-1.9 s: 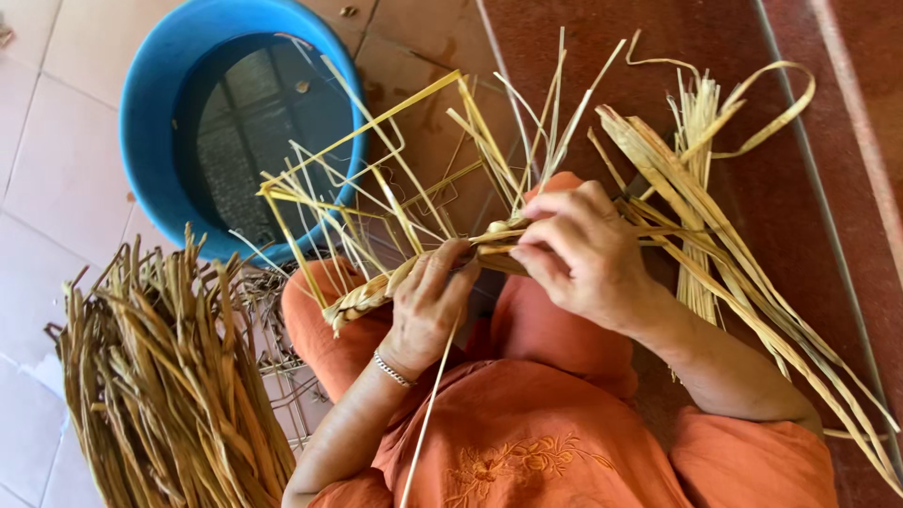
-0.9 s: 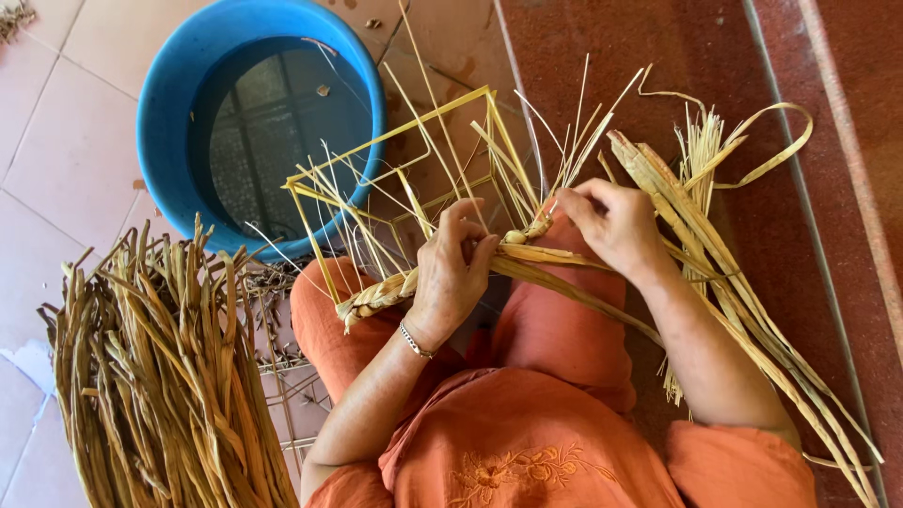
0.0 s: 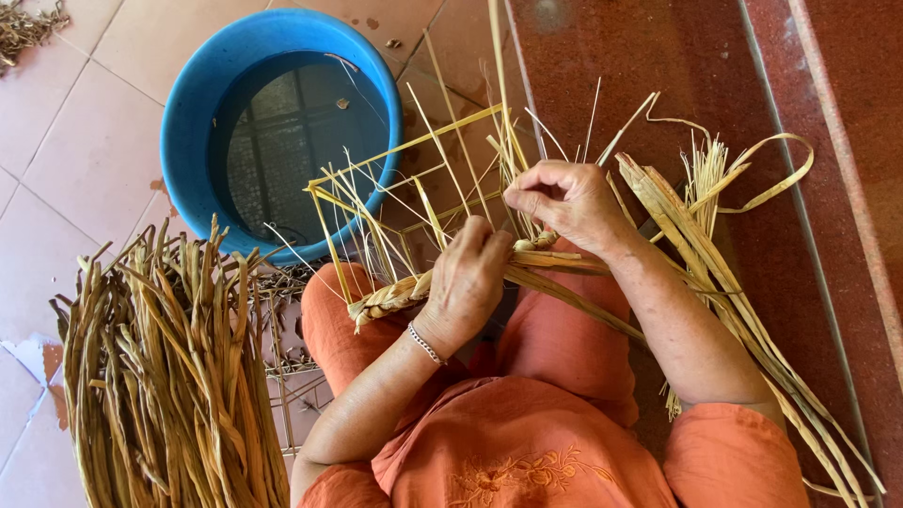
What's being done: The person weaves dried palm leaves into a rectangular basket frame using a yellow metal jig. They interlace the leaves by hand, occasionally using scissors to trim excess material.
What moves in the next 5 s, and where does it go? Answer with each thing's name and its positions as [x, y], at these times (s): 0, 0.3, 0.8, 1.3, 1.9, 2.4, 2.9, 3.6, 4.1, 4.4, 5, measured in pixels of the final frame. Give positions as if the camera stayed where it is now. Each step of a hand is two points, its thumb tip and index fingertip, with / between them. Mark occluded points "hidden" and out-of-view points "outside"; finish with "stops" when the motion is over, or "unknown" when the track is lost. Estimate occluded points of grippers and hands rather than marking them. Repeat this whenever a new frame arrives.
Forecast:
left hand: [498, 247]/[507, 235] [521, 249]/[518, 228] [531, 233]/[530, 226] [533, 239]/[530, 231] [535, 251]/[532, 242] [532, 239]/[532, 219] [530, 233]/[522, 234] [543, 257]/[539, 245] [525, 261]/[535, 249] [509, 293]/[533, 252] [522, 249]/[524, 237]
right hand: [508, 199]/[508, 196] [517, 206]/[516, 205] [536, 290]/[557, 281] [542, 200]/[540, 193] [572, 205]/[567, 206] [545, 253]/[539, 241] [568, 252]/[576, 245] [560, 320]/[562, 289] [582, 277]/[603, 265] [540, 259]/[552, 246] [555, 233]/[564, 235]

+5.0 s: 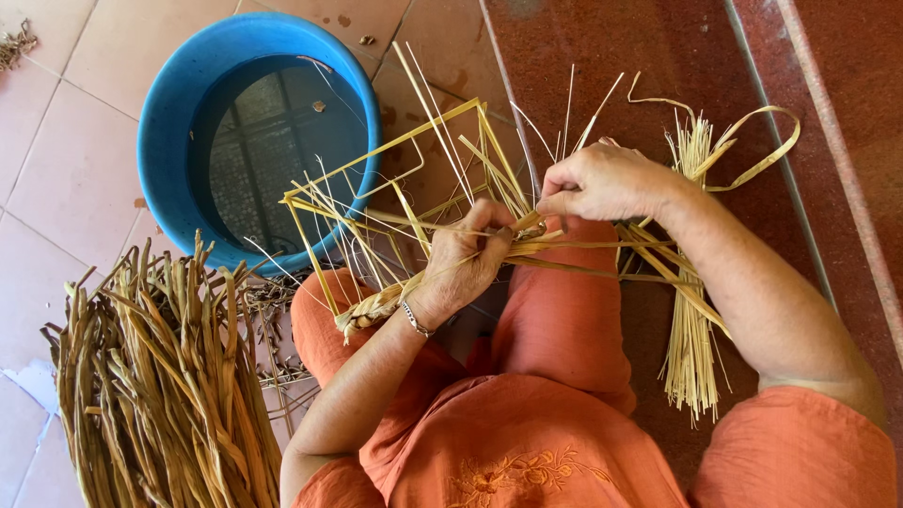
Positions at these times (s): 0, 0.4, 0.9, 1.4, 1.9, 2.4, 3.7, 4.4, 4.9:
yellow metal basket frame with woven leaf rim: [406, 223] [407, 220] [410, 223] [410, 215] [408, 219] [405, 213] [407, 224] [399, 226] [372, 221]
left hand: [508, 233]/[509, 221] [513, 255]/[515, 240] [514, 233]/[501, 231] [517, 220]/[505, 216] [513, 223]/[493, 222] [514, 240]/[508, 222] [502, 234]/[499, 204] [527, 215]/[504, 242] [453, 220]/[444, 245]
right hand: [541, 214]/[551, 216] [522, 225]/[541, 216] [540, 246]/[559, 255] [529, 273]/[549, 237] [539, 230]/[538, 220] [533, 224]/[534, 215] [519, 197]/[512, 197] [576, 216]/[556, 209] [582, 192]/[566, 190]

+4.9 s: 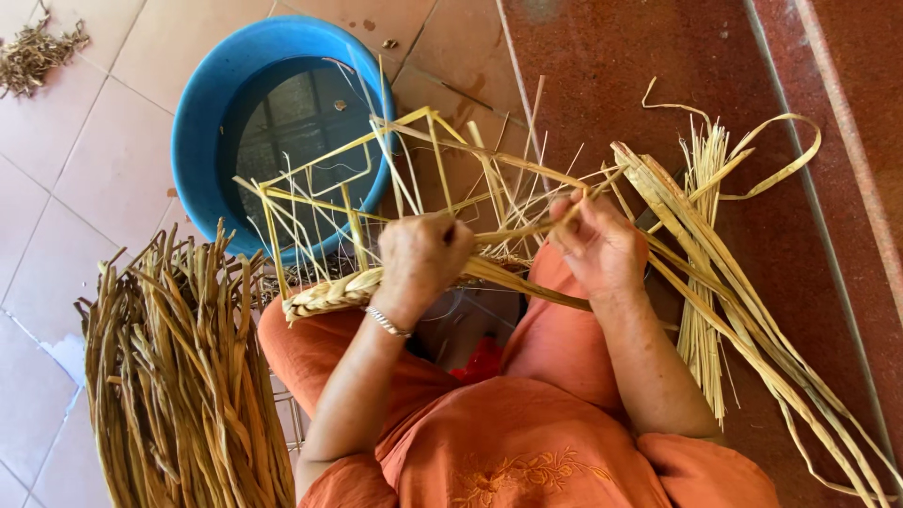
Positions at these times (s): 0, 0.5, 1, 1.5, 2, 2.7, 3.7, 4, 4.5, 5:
yellow metal basket frame with woven leaf rim: [381, 219] [288, 192] [407, 126] [447, 150] [443, 152] [477, 129] [461, 145] [451, 141] [446, 143] [440, 150]
left hand: [462, 221]/[452, 245] [199, 280]/[224, 289] [269, 254]/[277, 252] [312, 246]/[317, 248] [317, 237]/[303, 223] [349, 233]/[342, 225] [371, 257]/[368, 251] [355, 251]/[356, 239] [367, 253]/[342, 243] [354, 258]/[348, 237]
right hand: [592, 198]/[576, 196] [553, 161]/[561, 148] [600, 109]/[623, 73] [604, 173]/[623, 153] [602, 152]/[613, 135] unknown

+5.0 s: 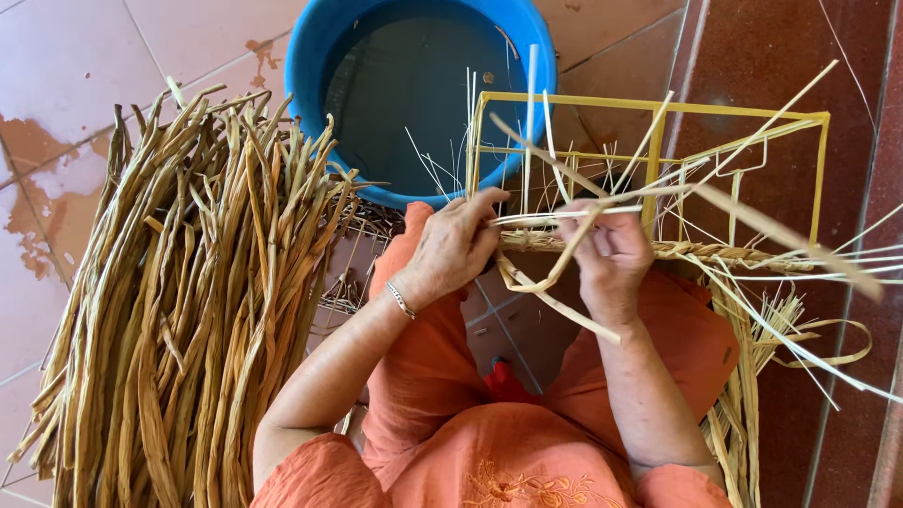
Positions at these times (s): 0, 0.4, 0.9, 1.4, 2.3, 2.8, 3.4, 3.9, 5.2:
left hand: [492, 226]/[498, 204] [489, 213]/[489, 210] [503, 228]/[502, 220] [505, 235]/[499, 224] [511, 216]/[496, 207] [513, 212]/[514, 203] [479, 255]/[521, 220] [515, 276]/[526, 243] [486, 286]/[517, 280]
right hand: [562, 226]/[579, 210] [649, 280]/[661, 261] [752, 387]/[786, 383] [601, 398]/[602, 364] [538, 275]/[548, 281] [502, 298]/[520, 271] [520, 286]/[515, 275] [547, 245]/[553, 239] [590, 252]/[602, 258]

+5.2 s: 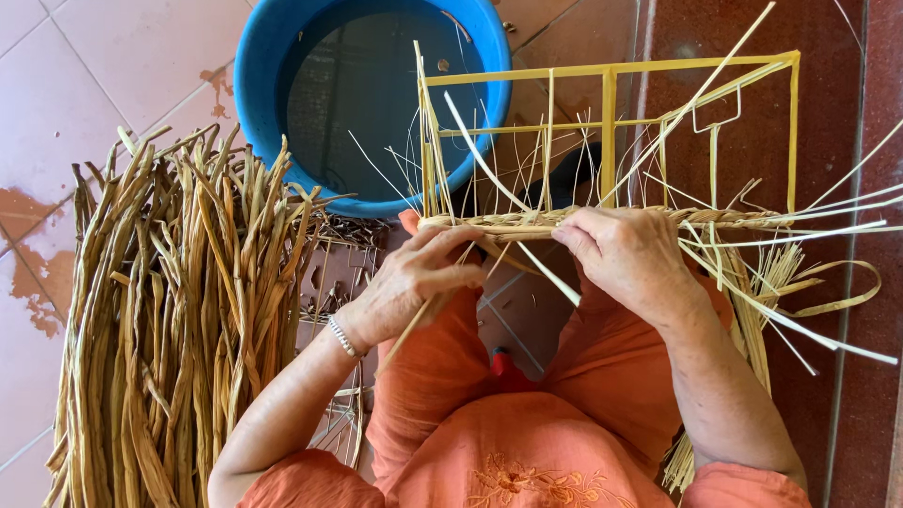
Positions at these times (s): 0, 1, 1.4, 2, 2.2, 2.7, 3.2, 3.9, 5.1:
yellow metal basket frame with woven leaf rim: [607, 148] [606, 149] [601, 146] [617, 139] [587, 144] [578, 136] [569, 135] [625, 143] [601, 139]
long dried palm leaf strand: hidden hidden hidden hidden hidden [772, 459] [773, 470] [661, 287] [614, 244]
left hand: [453, 288]/[481, 276] [474, 254]/[483, 238] [481, 208]/[468, 205] [487, 215]/[485, 209] [469, 208]/[466, 204] [451, 209]/[455, 197] [448, 214]/[452, 204] [482, 242]/[483, 237] [485, 217]/[499, 197]
right hand: [553, 234]/[568, 237] [500, 231]/[537, 223] [508, 246]/[532, 248] [546, 268]/[564, 276] [549, 306]/[572, 305] [704, 326]/[713, 321] [770, 320]/[764, 316] [517, 242]/[530, 232] [543, 270]/[555, 255]

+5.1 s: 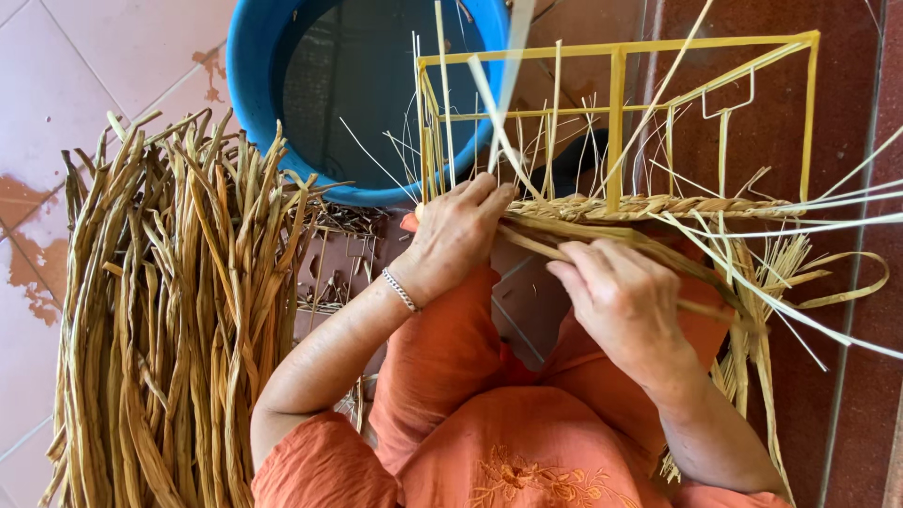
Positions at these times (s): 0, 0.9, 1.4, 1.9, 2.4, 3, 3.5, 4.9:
long dried palm leaf strand: [628, 241] [612, 299] hidden hidden hidden hidden hidden hidden
left hand: [494, 214]/[508, 193] [503, 237]/[517, 202] [506, 233]/[498, 223] [510, 197]/[497, 189] [509, 201]/[492, 148] [502, 240]/[534, 207] [520, 247]/[530, 223] [525, 223]/[517, 215]
right hand: [554, 269]/[566, 253] [588, 226]/[604, 229] [532, 222]/[563, 234] [555, 249]/[553, 238] [569, 242]/[581, 223] [573, 277]/[577, 245] [595, 219]/[603, 230] [545, 235]/[581, 233]

